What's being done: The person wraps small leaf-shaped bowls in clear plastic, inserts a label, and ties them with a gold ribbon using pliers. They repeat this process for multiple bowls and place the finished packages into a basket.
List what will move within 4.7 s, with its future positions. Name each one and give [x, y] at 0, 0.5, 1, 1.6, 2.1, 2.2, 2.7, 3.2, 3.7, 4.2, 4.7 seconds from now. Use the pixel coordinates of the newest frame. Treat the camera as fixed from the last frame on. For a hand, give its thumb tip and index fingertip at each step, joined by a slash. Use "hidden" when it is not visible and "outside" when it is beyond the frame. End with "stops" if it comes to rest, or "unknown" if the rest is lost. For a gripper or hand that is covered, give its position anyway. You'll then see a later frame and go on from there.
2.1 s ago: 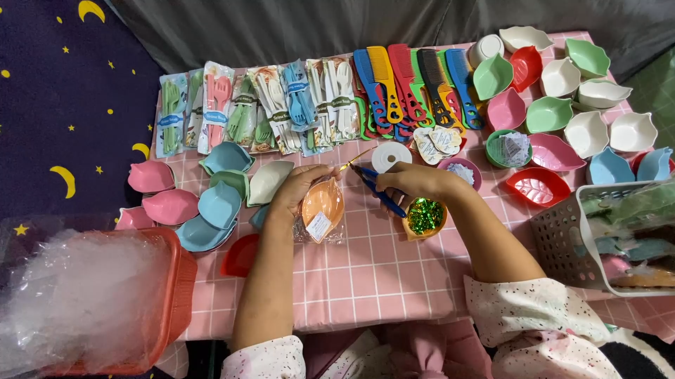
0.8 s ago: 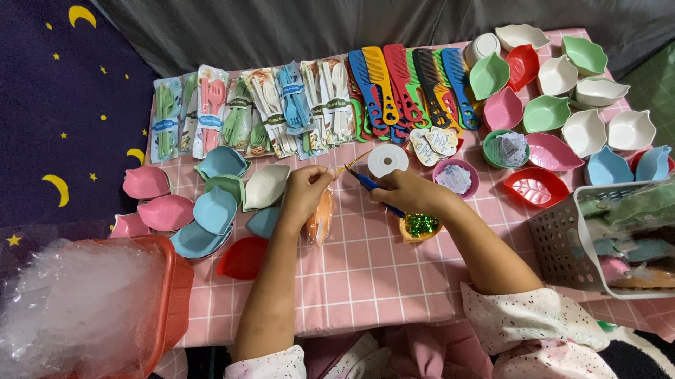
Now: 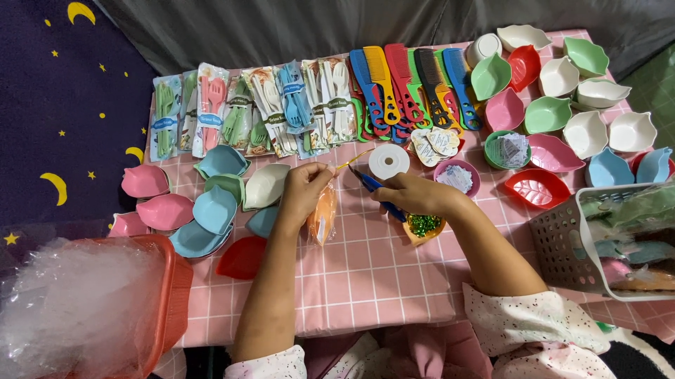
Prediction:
blue-handled pliers: [372, 185] [369, 184] [370, 183] [368, 184] [364, 185] [364, 184] [366, 184] [363, 185] [362, 185] [358, 187] [365, 181]
right hand: [373, 195]/[381, 211] [370, 196]/[377, 211] [369, 196]/[378, 209] [367, 196]/[374, 205] [359, 198]/[373, 196] [360, 197]/[372, 195] [362, 199]/[373, 200] [361, 198]/[369, 215] [362, 200]/[370, 214] [354, 203]/[368, 201] [364, 196]/[375, 201]

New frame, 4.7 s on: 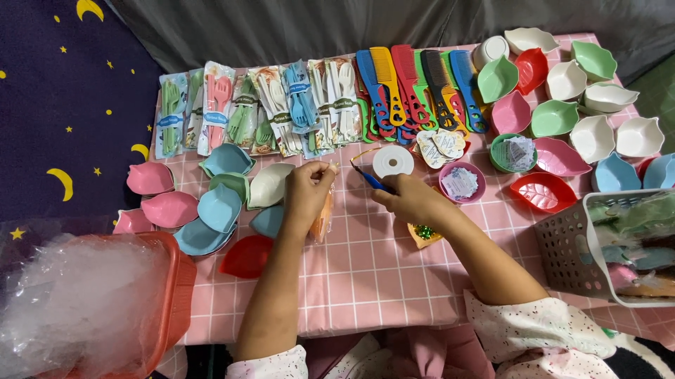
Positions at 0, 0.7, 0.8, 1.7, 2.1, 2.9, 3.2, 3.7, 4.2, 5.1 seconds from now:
orange leaf bowl wrapped in clear plastic: [323, 215] [342, 194] [342, 197] [364, 206] [371, 200] [372, 212] [369, 212] [374, 212] [361, 212] [358, 205]
blue-handled pliers: [373, 182] [382, 162] [382, 162] [389, 157] stops
left hand: [334, 167]/[338, 168] [335, 161]/[340, 159] [337, 162]/[343, 160] [362, 179]/[365, 178] [352, 173]/[359, 174] [364, 175]/[367, 171] [363, 173]/[366, 167] [359, 180]/[362, 171] [356, 175]/[350, 167] [361, 171]/[364, 166]
right hand: [369, 197]/[380, 202] [379, 184]/[401, 150] [379, 183]/[401, 150] [374, 170]/[375, 171] [361, 180]/[362, 178] [368, 180]/[370, 176] [356, 181]/[356, 174] stops

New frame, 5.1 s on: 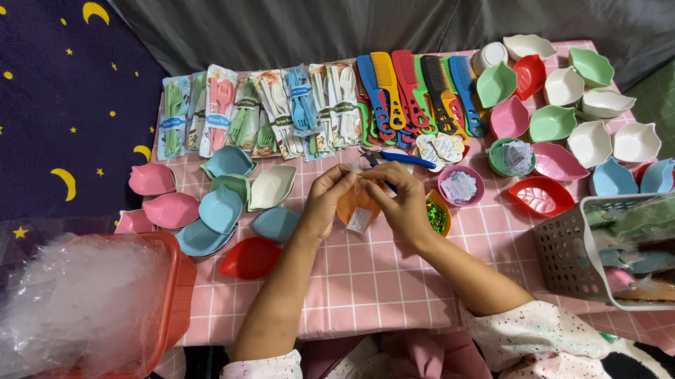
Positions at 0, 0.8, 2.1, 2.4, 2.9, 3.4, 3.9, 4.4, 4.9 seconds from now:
orange leaf bowl wrapped in clear plastic: [358, 207] [360, 204] [368, 199] [368, 200] [362, 200] stops
left hand: [360, 173]/[364, 169] [360, 176]/[358, 170] [363, 184]/[353, 161] [366, 186]/[358, 163] [353, 179]/[353, 162] [352, 177]/[349, 166] [348, 167]/[347, 170] [357, 174]/[352, 167] [346, 168]/[344, 164]
right hand: [360, 182]/[359, 176] [369, 174]/[367, 162] [369, 174]/[367, 172] [372, 172]/[368, 174] [363, 177]/[366, 167] [340, 206]/[360, 175] [339, 207]/[350, 178] [343, 205]/[355, 176] [343, 204]/[360, 175]

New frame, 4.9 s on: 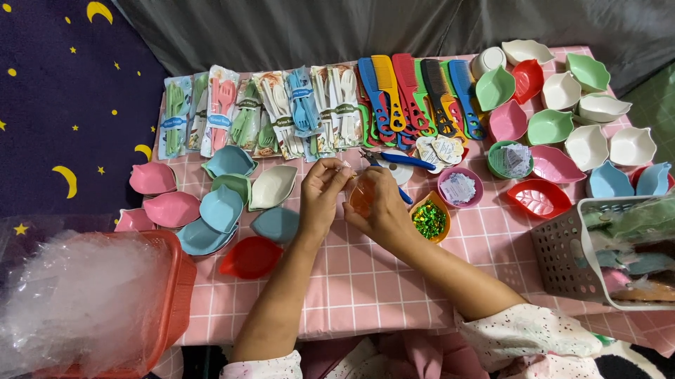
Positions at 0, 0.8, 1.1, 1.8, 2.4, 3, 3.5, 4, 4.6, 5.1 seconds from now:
orange leaf bowl wrapped in clear plastic: [361, 196] [361, 195] [356, 196] [361, 209] [359, 203] [355, 197] [480, 190] outside outside outside
left hand: [347, 169]/[345, 165] [356, 180]/[343, 167] [357, 180]/[341, 171] [353, 174]/[355, 173] [355, 178]/[353, 170] [352, 178]/[340, 167] [282, 160]/[274, 152] [274, 162]/[265, 151] [275, 162]/[263, 150] [290, 165]/[283, 151]
right hand: [344, 205]/[360, 176] [360, 187]/[365, 175] [360, 182]/[361, 181] [365, 173]/[365, 174] [363, 179]/[363, 176] [363, 179]/[363, 179] [540, 199]/[537, 198] outside outside outside

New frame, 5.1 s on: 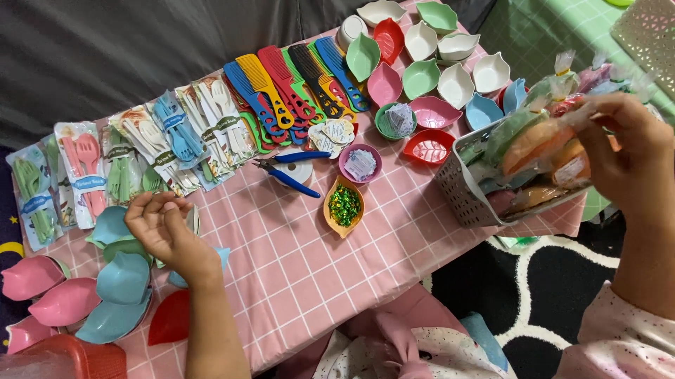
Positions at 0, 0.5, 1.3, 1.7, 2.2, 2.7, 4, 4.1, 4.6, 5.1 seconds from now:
orange leaf bowl wrapped in clear plastic: [536, 145] [535, 148] [534, 148] [524, 154] stops
white perforated basket of wrapped bowls: [533, 163] [533, 163] [533, 163] [533, 163] [533, 163] [533, 163] [533, 163] [533, 163] [560, 157] [537, 164]
left hand: [172, 207]/[155, 197] [360, 203]/[360, 190] [506, 172]/[503, 149] [504, 170]/[503, 151] [508, 168]/[507, 150] [509, 167]/[508, 148] [508, 158]/[540, 118] [515, 161]/[543, 118] [497, 177]/[528, 144] [401, 183]/[424, 160]
right hand: [576, 121]/[577, 122] [604, 136]/[607, 121] [511, 152]/[562, 115] [571, 158]/[617, 130] [582, 134]/[635, 114] [579, 80]/[590, 92] [580, 69]/[574, 49] [607, 57]/[605, 32] [661, 100]/[643, 126] outside/[666, 122]

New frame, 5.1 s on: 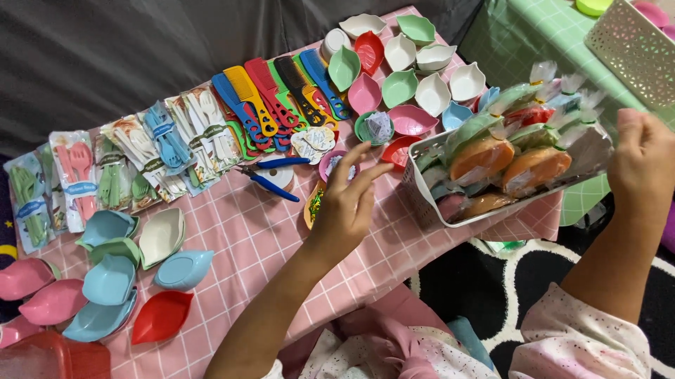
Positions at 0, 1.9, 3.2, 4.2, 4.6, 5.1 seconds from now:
white perforated basket of wrapped bowls: [508, 168] [489, 168] stops
clear plastic bag: hidden [174, 353] [286, 296] [263, 289] stops
red leaf-shaped bowl: [399, 153] [393, 160] [389, 163] [370, 217] [311, 198] [259, 226]
left hand: [369, 187]/[390, 165] outside [268, 276]/[266, 253] [262, 245]/[266, 245] [271, 243]/[274, 243] [256, 235]/[258, 233]
right hand: [630, 110]/[624, 128] [377, 196]/[376, 190] [382, 188]/[379, 180] [387, 200]/[383, 188] [343, 171]/[335, 157] [277, 198]/[266, 190]

